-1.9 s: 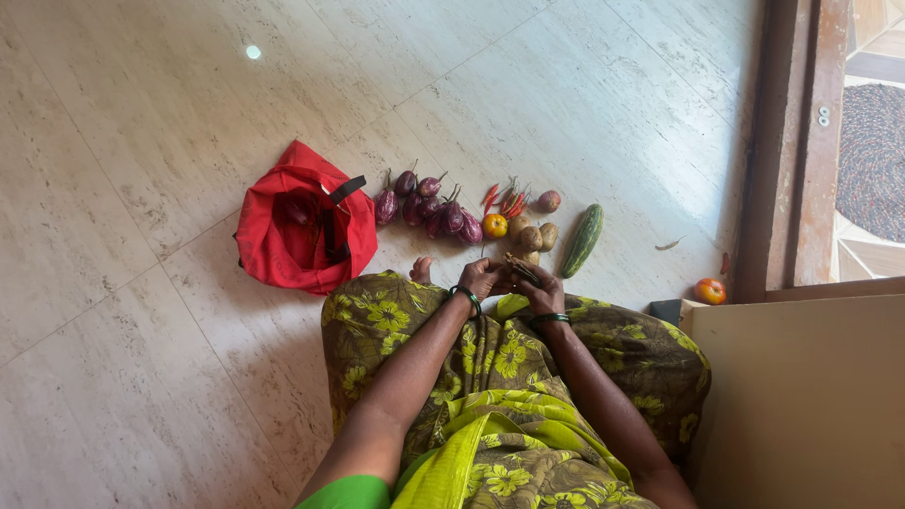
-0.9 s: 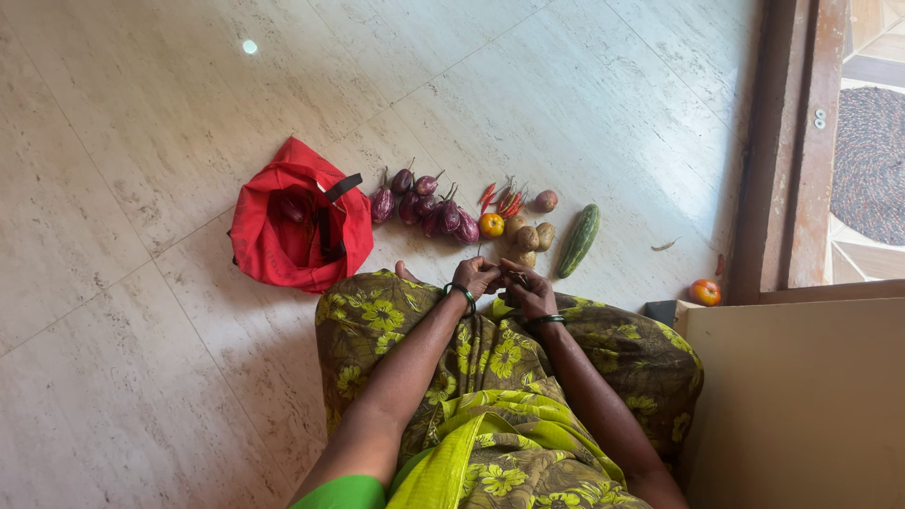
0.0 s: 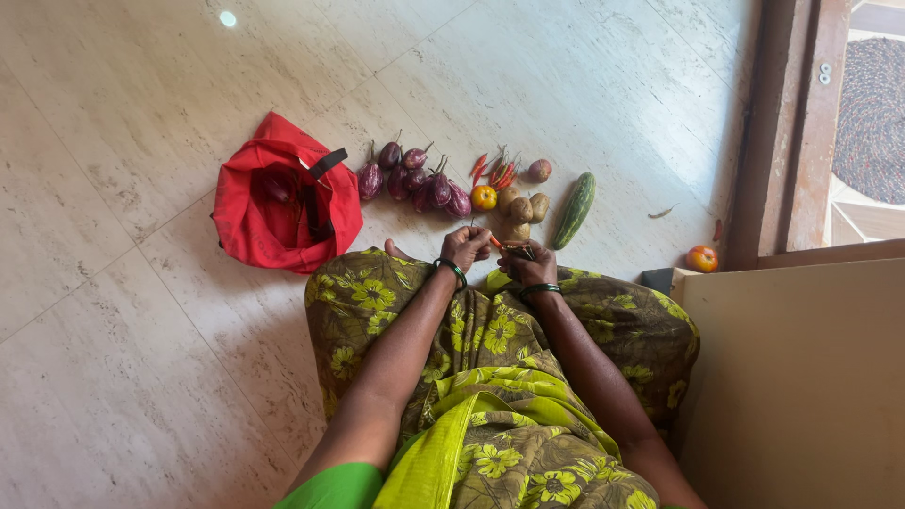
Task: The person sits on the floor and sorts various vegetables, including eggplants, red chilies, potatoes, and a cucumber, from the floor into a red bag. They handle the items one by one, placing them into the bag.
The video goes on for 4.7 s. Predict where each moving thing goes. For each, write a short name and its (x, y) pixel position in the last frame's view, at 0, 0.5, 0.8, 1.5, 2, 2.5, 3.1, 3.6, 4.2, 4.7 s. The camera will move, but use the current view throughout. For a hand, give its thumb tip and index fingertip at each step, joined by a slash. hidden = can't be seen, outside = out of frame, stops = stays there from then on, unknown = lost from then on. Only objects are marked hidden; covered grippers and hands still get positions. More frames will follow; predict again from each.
small red chili: (495, 242) (502, 242) (500, 241) (495, 238) (492, 237) (484, 207) (473, 170) stops
small olive patterned rag: (518, 252) (517, 236) (506, 241) (507, 237) (509, 246) (516, 249) (517, 246) (521, 249) stops
left hand: (489, 231)/(487, 235) (494, 236)/(494, 236) (496, 239)/(496, 242) (489, 229)/(487, 233) (486, 227)/(482, 232) (499, 151)/(490, 156) (354, 142)/(354, 141) (307, 235)/(295, 222) (296, 197)/(285, 174) (293, 215)/(278, 203)
right hand: (505, 253)/(508, 244) (516, 243)/(515, 227) (504, 250)/(501, 232) (510, 244)/(507, 235) (503, 253)/(501, 243) (510, 257)/(504, 248) (512, 256)/(508, 244) (511, 250)/(510, 245) stops

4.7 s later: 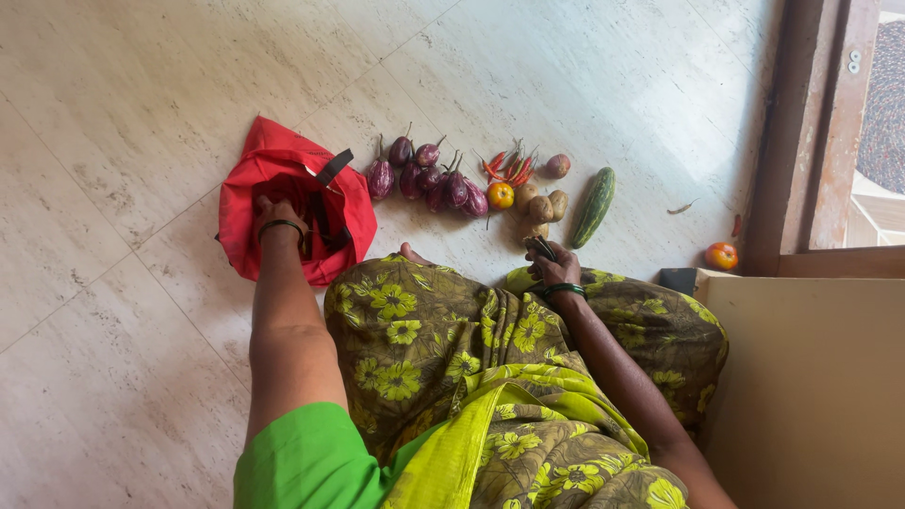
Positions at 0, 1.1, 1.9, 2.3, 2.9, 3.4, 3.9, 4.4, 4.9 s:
small purple eggplant: hidden (388, 194) (515, 255) (502, 238) (509, 239) (512, 256) (508, 249) (511, 240) (518, 255)
small olive patterned rag: (540, 247) (535, 241) (531, 237) (524, 252) (511, 254) (535, 246) (539, 253) (506, 262) (541, 245)
left hand: (302, 221)/(286, 210) (370, 177)/(384, 173) (512, 246)/(516, 246) (487, 227)/(498, 232) (494, 230)/(501, 234) (508, 246)/(516, 243) (494, 238)/(506, 240) (496, 234)/(505, 235) (507, 246)/(516, 247)
right hand: (533, 251)/(531, 245) (528, 243)/(525, 239) (531, 243)/(528, 225) (530, 254)/(521, 238) (524, 259)/(516, 244) (540, 252)/(536, 238) (541, 255)/(537, 243) (522, 266)/(513, 260) (548, 253)/(542, 238)

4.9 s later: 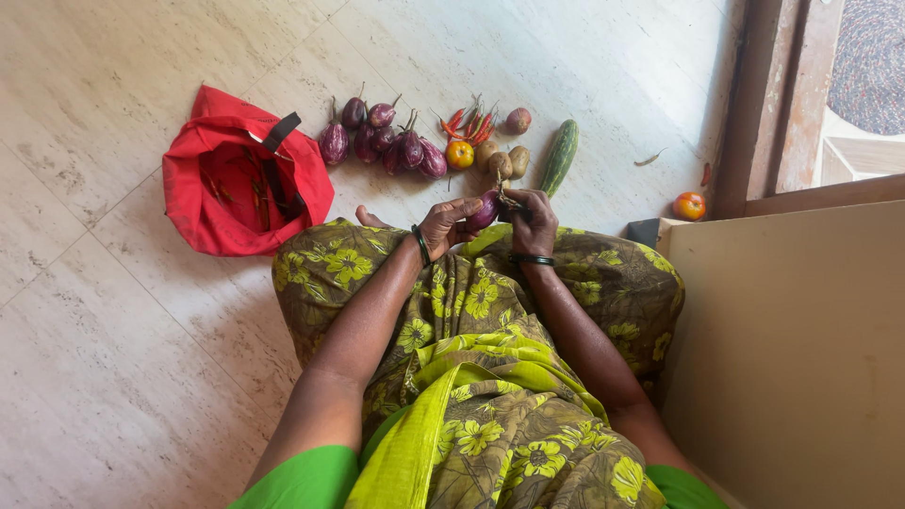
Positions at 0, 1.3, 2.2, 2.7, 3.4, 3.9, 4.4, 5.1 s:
small purple eggplant: (484, 211) (469, 197) (480, 205) (471, 196) (480, 201) (484, 226) (470, 200) (469, 190)
small olive patterned rag: (508, 201) (465, 217) (507, 208) (467, 224) (481, 213) (497, 210) (478, 218) (487, 208)
left hand: (474, 202)/(484, 204) (453, 189)/(465, 193) (466, 194)/(479, 201) (461, 189)/(471, 193) (470, 198)/(478, 199) (479, 211)/(491, 208) (459, 193)/(469, 196) (456, 185)/(468, 180)
right hand: (515, 208)/(508, 193) (481, 222)/(470, 213) (511, 210)/(506, 196) (481, 228)/(473, 219) (494, 221)/(488, 209) (508, 215)/(502, 199) (492, 223)/(483, 211) (499, 193)/(490, 188)

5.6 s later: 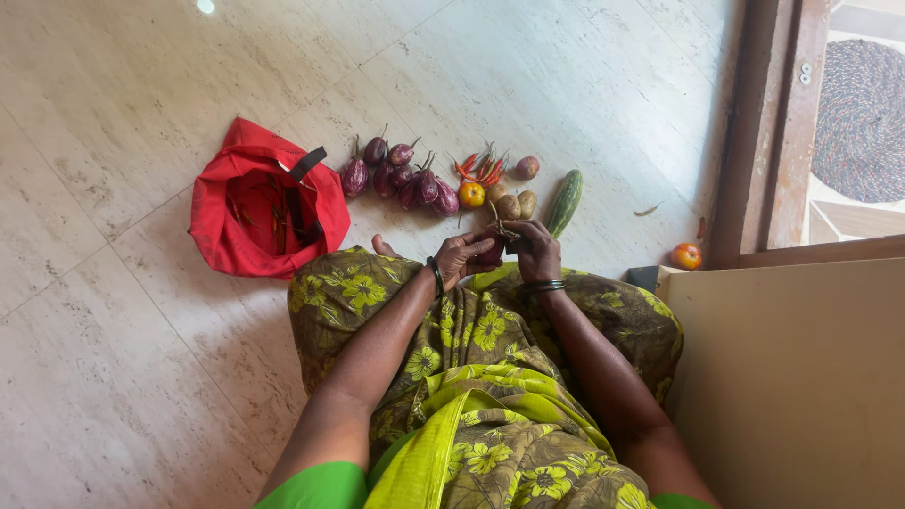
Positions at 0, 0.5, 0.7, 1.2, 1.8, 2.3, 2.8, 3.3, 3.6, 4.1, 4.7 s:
small olive patterned rag: (506, 232) (494, 237) (493, 240) (500, 229) (499, 231) (505, 231) (508, 227) (484, 240) (506, 230) (499, 228) (483, 241)
right hand: (520, 238)/(507, 222) (510, 244)/(499, 230) (510, 246)/(497, 231) (515, 239)/(506, 221) (515, 239)/(503, 222) (515, 241)/(505, 222) (519, 236)/(511, 218) (508, 249)/(492, 232) (520, 237)/(507, 218) (517, 237)/(505, 222) (506, 251)/(491, 238)

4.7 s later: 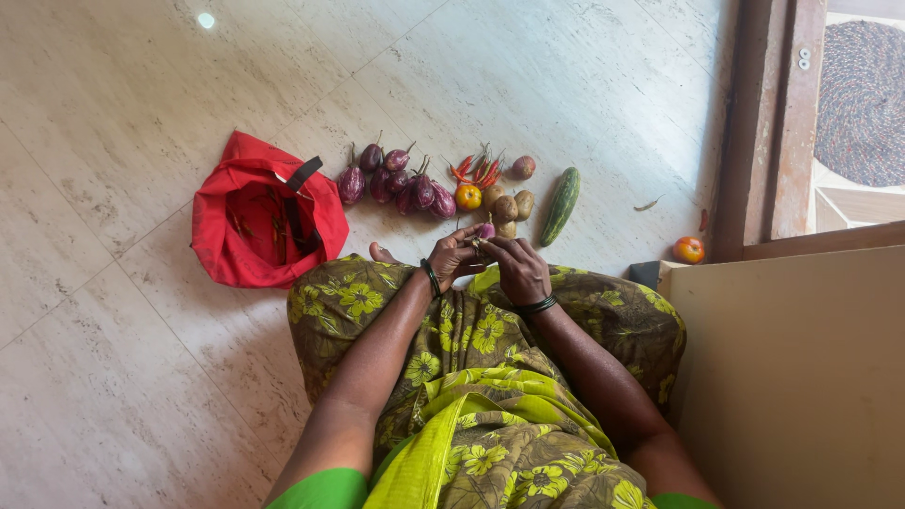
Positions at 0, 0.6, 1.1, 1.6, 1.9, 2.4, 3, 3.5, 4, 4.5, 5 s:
small olive patterned rag: (478, 245) (494, 234) (504, 225) (482, 237) (496, 236) (506, 231) (501, 233) (474, 249) (497, 237) (485, 243) (482, 243)
left hand: (482, 249)/(483, 226) (481, 251)/(492, 232) (484, 256)/(496, 236) (475, 242)/(483, 224) (481, 251)/(490, 230) (482, 253)/(490, 230) (479, 250)/(488, 228) (471, 235)/(482, 221) (487, 249)/(496, 239) (471, 231)/(481, 231) (474, 235)/(484, 224)
right hand: (501, 253)/(486, 241) (511, 246)/(497, 231) (518, 239)/(508, 221) (506, 256)/(487, 241) (509, 244)/(500, 224) (519, 237)/(507, 222) (515, 241)/(503, 225) (494, 260)/(475, 245) (512, 245)/(501, 226) (505, 248)/(490, 230) (503, 253)/(488, 235)

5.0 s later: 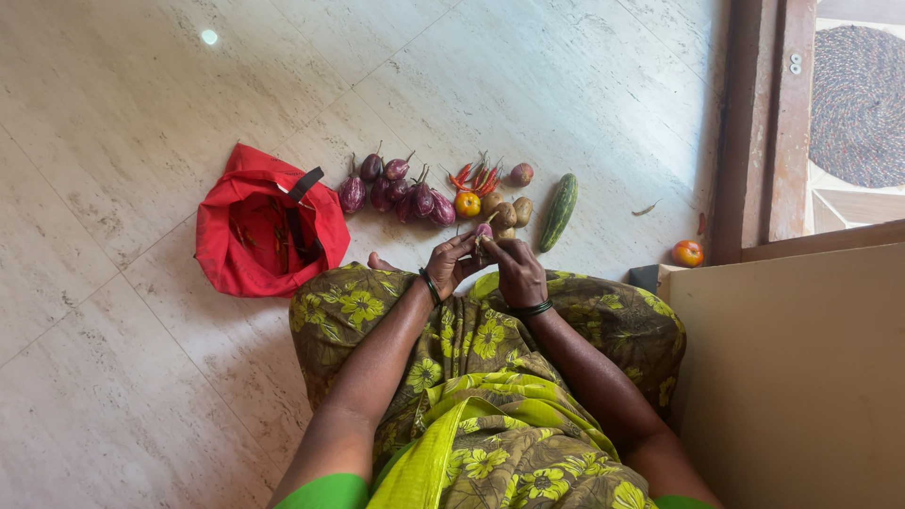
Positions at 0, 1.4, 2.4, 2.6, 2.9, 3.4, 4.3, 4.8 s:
small purple eggplant: (482, 238) (481, 237) (478, 237) (483, 251) (483, 257) (477, 248) (478, 252) (478, 236)
small olive patterned rag: (481, 247) (479, 250) (475, 255) (497, 237) (493, 239) (491, 244) (496, 242) (474, 253)
left hand: (473, 240)/(482, 229) (472, 239)/(482, 229) (464, 235)/(473, 229) (473, 239)/(483, 241) (480, 245)/(490, 246) (468, 235)/(475, 239) (469, 237)/(482, 242) (464, 235)/(475, 237)

